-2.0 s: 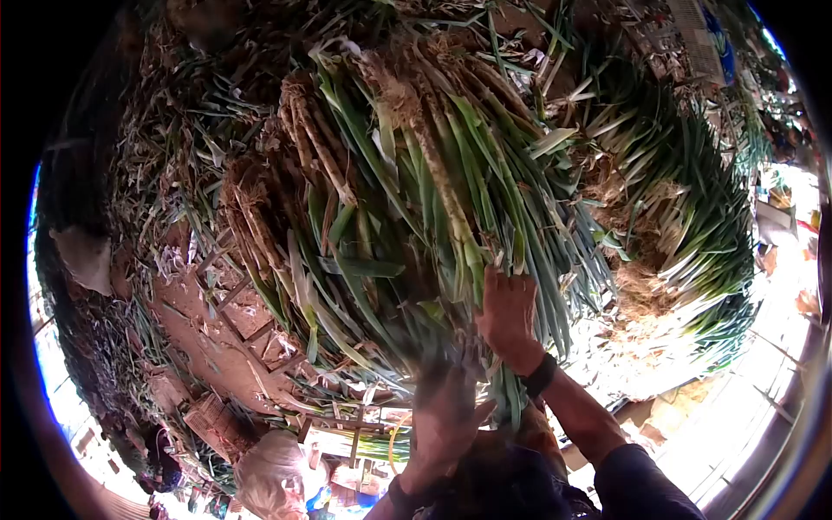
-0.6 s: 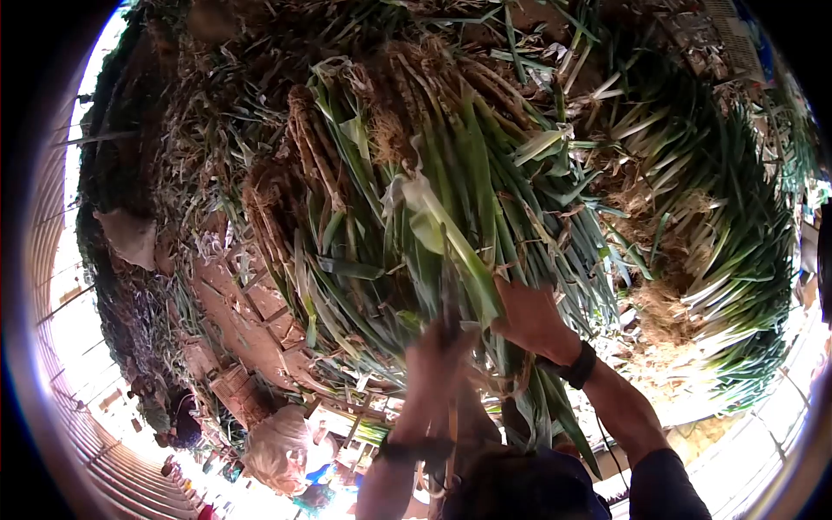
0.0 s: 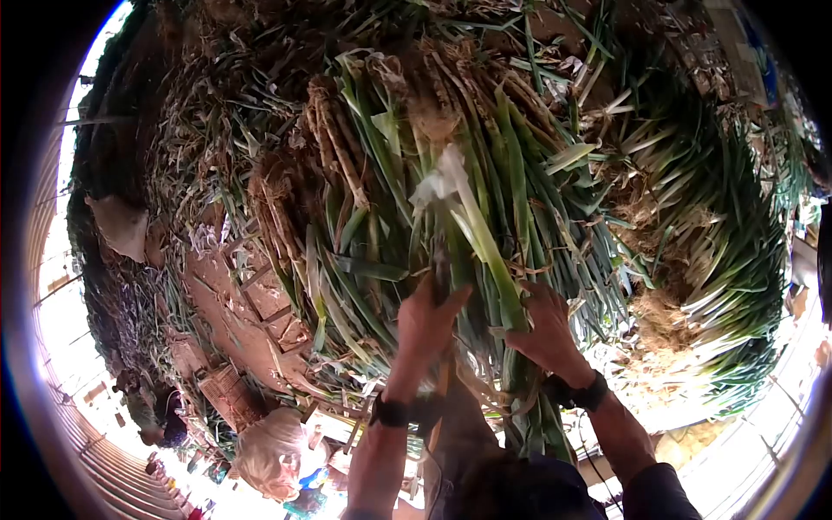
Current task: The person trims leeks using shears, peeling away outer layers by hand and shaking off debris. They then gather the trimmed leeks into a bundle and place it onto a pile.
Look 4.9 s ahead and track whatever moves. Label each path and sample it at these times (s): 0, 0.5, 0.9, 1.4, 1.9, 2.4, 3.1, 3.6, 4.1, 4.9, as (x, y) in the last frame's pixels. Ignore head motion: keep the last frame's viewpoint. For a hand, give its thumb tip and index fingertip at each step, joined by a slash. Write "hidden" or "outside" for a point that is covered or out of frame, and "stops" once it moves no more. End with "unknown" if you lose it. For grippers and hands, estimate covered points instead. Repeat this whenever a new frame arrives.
metal trimming tool with long tip: (441, 264) (270, 351) (381, 313) (472, 344) (485, 303) (499, 353) (506, 249) (526, 330) (499, 222) (271, 337)
leek: (485, 244) (309, 256) (328, 258) stops
slender leek: hidden hidden (489, 176) (504, 261) (503, 274) (511, 274) (521, 267) (531, 270) (522, 264) (326, 269)
left hand: (462, 290)/(447, 289) (299, 368)/(276, 344) (398, 378)/(375, 341) (480, 396)/(458, 353) (501, 332)/(478, 314) (526, 401)/(501, 365) (527, 285)/(507, 285) (547, 366)/(523, 337) (519, 241)/(500, 248) (309, 370)/(282, 343)
right hand: (510, 332)/(518, 297) (311, 334)/(329, 309) (477, 194)/(489, 179) (510, 315)/(524, 304) (516, 350)/(529, 339) (525, 347)/(536, 318) (542, 356)/(550, 310) (556, 342)/(561, 301) (544, 351)/(550, 313) (357, 359)/(356, 320)

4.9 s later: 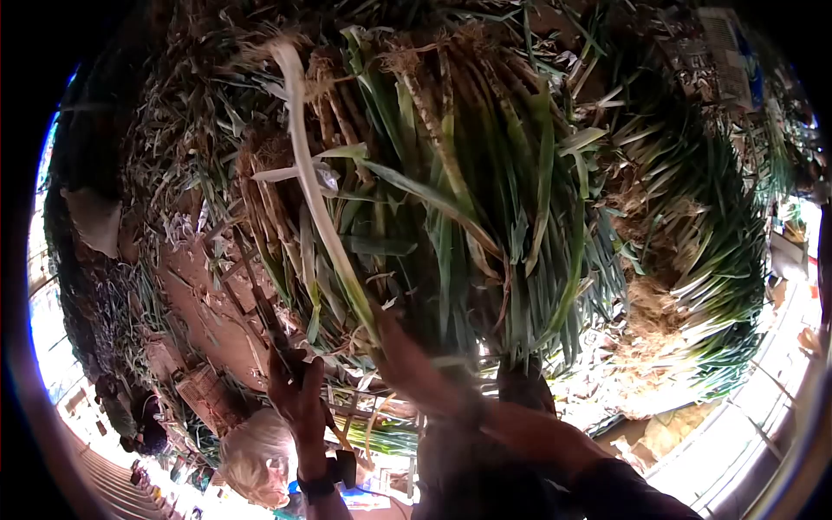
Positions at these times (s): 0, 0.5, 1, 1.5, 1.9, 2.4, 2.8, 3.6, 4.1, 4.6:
metal trimming tool with long tip: (273, 325) (419, 311) (490, 340) (494, 282) (465, 194) (444, 206) (323, 270) (453, 302) (506, 329) (479, 234)
slender leek: (333, 247) (356, 229) stops
leek: (458, 188) (464, 190) (500, 245) (516, 241) (513, 234) (494, 233) (383, 222) (339, 235) stops
leek: hidden hidden hidden hidden hidden hidden hidden (481, 207) (500, 265) (506, 269)
left hand: (321, 361)/(286, 332) (438, 368)/(406, 331) (504, 395)/(479, 356) (505, 322)/(497, 302) (487, 207)/(467, 219) (464, 228)/(449, 234) (362, 291)/(337, 271) (467, 358)/(442, 319) (526, 363)/(506, 344) (499, 259)/(477, 260)
right hand: (379, 345)/(379, 300) (473, 247)/(486, 213) (528, 304)/(528, 263) (546, 322)/(558, 276) (545, 315)/(553, 275) (520, 325)/(528, 283) (399, 334)/(412, 272) (484, 272)/(501, 227) (519, 333)/(531, 293) (537, 344)/(548, 299)

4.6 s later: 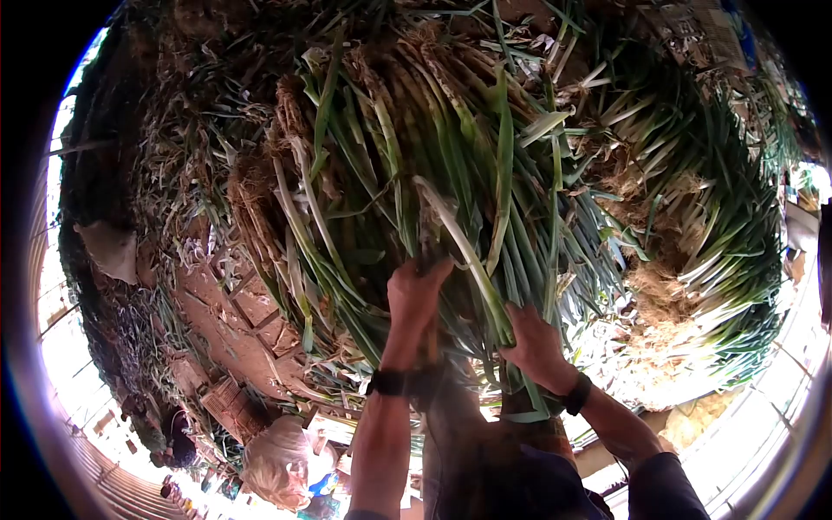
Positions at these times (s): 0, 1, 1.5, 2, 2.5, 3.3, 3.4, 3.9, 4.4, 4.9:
metal trimming tool with long tip: (428, 240) (268, 334) (348, 318) (432, 343) (434, 298) (406, 259) (385, 261) (246, 323) (413, 277) (461, 330)
leek: (476, 270) (286, 254) (286, 254) (286, 254) (286, 254) (286, 254) (286, 254) hidden hidden hidden
leek: (393, 156) (393, 156) (392, 173) (434, 253) (446, 260) (444, 245) (432, 244) (288, 243) (296, 233) hidden
thick leek: hidden hidden hidden hidden hidden hidden hidden hidden (484, 164) (472, 241)
left hand: (447, 264)/(431, 266) (301, 353)/(273, 329) (373, 368)/(344, 337) (454, 393)/(433, 359) (452, 331)/(444, 324) (424, 272)/(418, 271) (417, 282)/(412, 279) (293, 346)/(278, 338) (439, 331)/(413, 301) (484, 374)/(460, 340)
right hand: (503, 347)/(511, 301) (328, 289)/(330, 251) (397, 203)/(412, 160) (457, 316)/(459, 260) (468, 325)/(471, 270) (482, 311)/(489, 273) (470, 320)/(477, 276) (347, 304)/(351, 258) (492, 191)/(503, 171) (504, 314)/(518, 276)

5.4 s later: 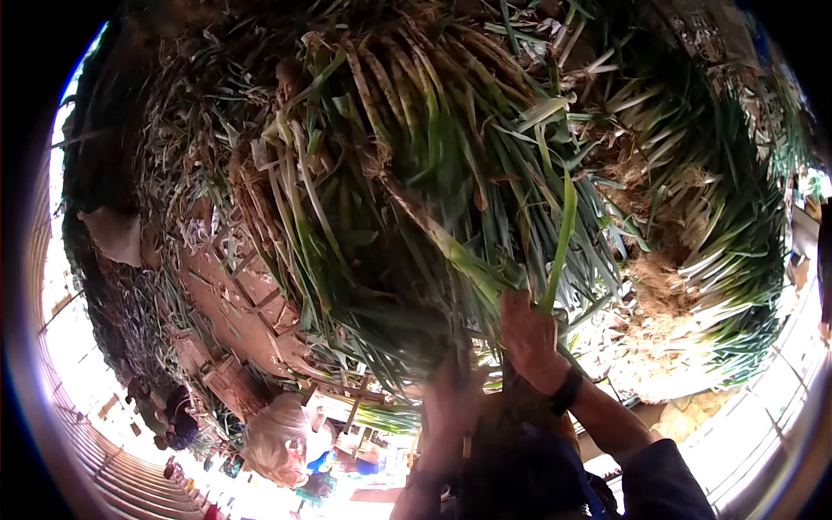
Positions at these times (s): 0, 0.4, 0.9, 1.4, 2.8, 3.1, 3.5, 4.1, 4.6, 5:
metal trimming tool with long tip: (460, 338) (447, 322) (469, 328) (441, 271) (427, 312) (367, 290) (202, 331) (296, 308) (345, 286) (390, 288)
thick leek: (462, 257) (464, 251) (470, 246) (470, 254) (460, 264) (431, 269) (236, 285) (294, 270) stops
small bunch of leeks: hidden hidden hidden hidden hidden hidden hidden hidden (455, 166) (449, 221)
left hand: (479, 371)/(468, 359) (463, 331)/(462, 335) (489, 361)/(473, 344) (464, 284)/(452, 284) (444, 329)/(433, 321) (391, 323)/(388, 313) (228, 358)/(223, 348) (326, 344)/(302, 311) (377, 334)/(356, 296) (413, 334)/(392, 307)
right hand: (514, 312)/(512, 294) (516, 299)/(514, 284) (523, 303)/(520, 272) (525, 320)/(521, 271) (511, 333)/(513, 287) (471, 347)/(472, 304) (250, 370)/(253, 304) (422, 212)/(456, 178) (489, 248)/(502, 195) (471, 275)/(489, 254)

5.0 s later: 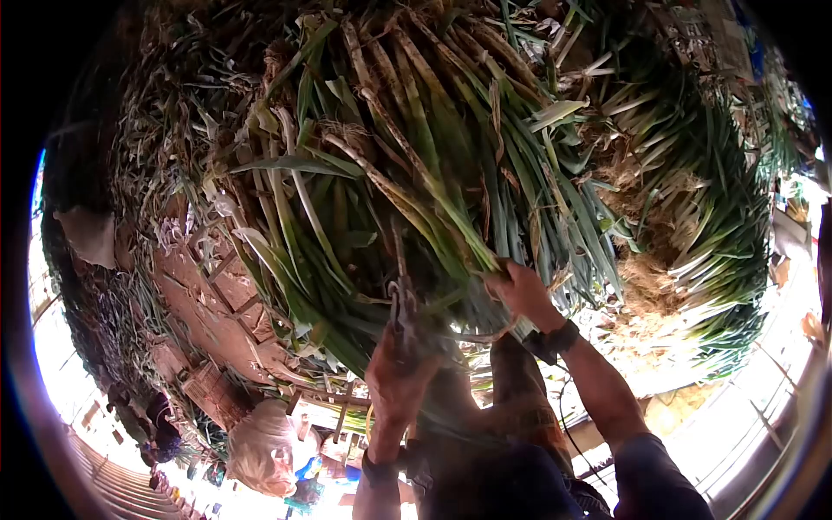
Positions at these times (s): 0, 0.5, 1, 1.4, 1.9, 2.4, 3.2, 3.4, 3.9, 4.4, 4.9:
metal trimming tool with long tip: (403, 299) (478, 318) (479, 298) (435, 205) (419, 273) (439, 306) (495, 344) (511, 348) (479, 270) (447, 233) (446, 189)
small bunch of leeks: (458, 224) (471, 231) (478, 227) (476, 222) (474, 208) (448, 216) (499, 219) (505, 221) (504, 217) (494, 217) (497, 221)
left hand: (432, 350)/(405, 320) (497, 347)/(471, 318) (503, 328)/(472, 306) (465, 228)/(434, 220) (456, 298)/(427, 282) (468, 338)/(443, 319) (516, 378)/(491, 353) (538, 380)/(506, 352) (509, 288)/(477, 272) (474, 247)/(452, 248) (469, 211)/(445, 218)
right hand: (483, 281)/(499, 259) (508, 281)/(505, 286) (517, 280)/(515, 271) (523, 274)/(523, 263) (498, 230)/(499, 204) (455, 243)/(462, 233) (507, 261)/(515, 259) (511, 268)/(515, 260) (513, 260)/(521, 257) (511, 260)/(518, 262) (513, 267)/(524, 265)

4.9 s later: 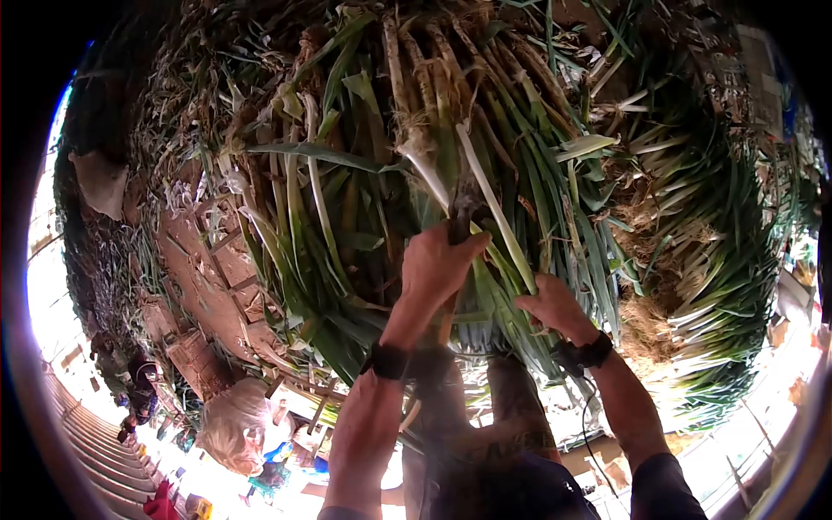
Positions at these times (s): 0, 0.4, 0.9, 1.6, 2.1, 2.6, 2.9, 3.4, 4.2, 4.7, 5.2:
metal trimming tool with long tip: (462, 208) (378, 309) (232, 443) (271, 410) (401, 358) (485, 400) (477, 352) (467, 237) (302, 321) (393, 301) (447, 359)
small bunch of leeks: (507, 247) (488, 193) (177, 284) (299, 233) (299, 233) (299, 233) (299, 233) (299, 233) hidden hidden hidden
thin leek: hidden (436, 229) (436, 229) (436, 229) (481, 243) (478, 260) (484, 262) (504, 249) (339, 237) stops
pair of leeks: hidden hidden hidden hidden hidden hidden hidden hidden (456, 144) (456, 163) (477, 248)
left hand: (482, 236)/(456, 237) (393, 353)/(375, 321) (254, 450)/(238, 443) (295, 436)/(275, 417) (414, 420)/(383, 378) (511, 425)/(486, 390) (506, 385)/(478, 358) (484, 266)/(466, 269) (336, 346)/(323, 330) (416, 363)/(382, 314) (464, 403)/(440, 359)
right hand: (515, 296)/(527, 295) (475, 321)/(482, 304) (154, 342)/(164, 340) (309, 329)/(310, 309) (489, 300)/(505, 282) (497, 326)/(515, 311) (511, 325)/(526, 309) (537, 314)/(548, 302) (409, 240)/(425, 213) (457, 223)/(474, 209) (485, 332)/(497, 311)

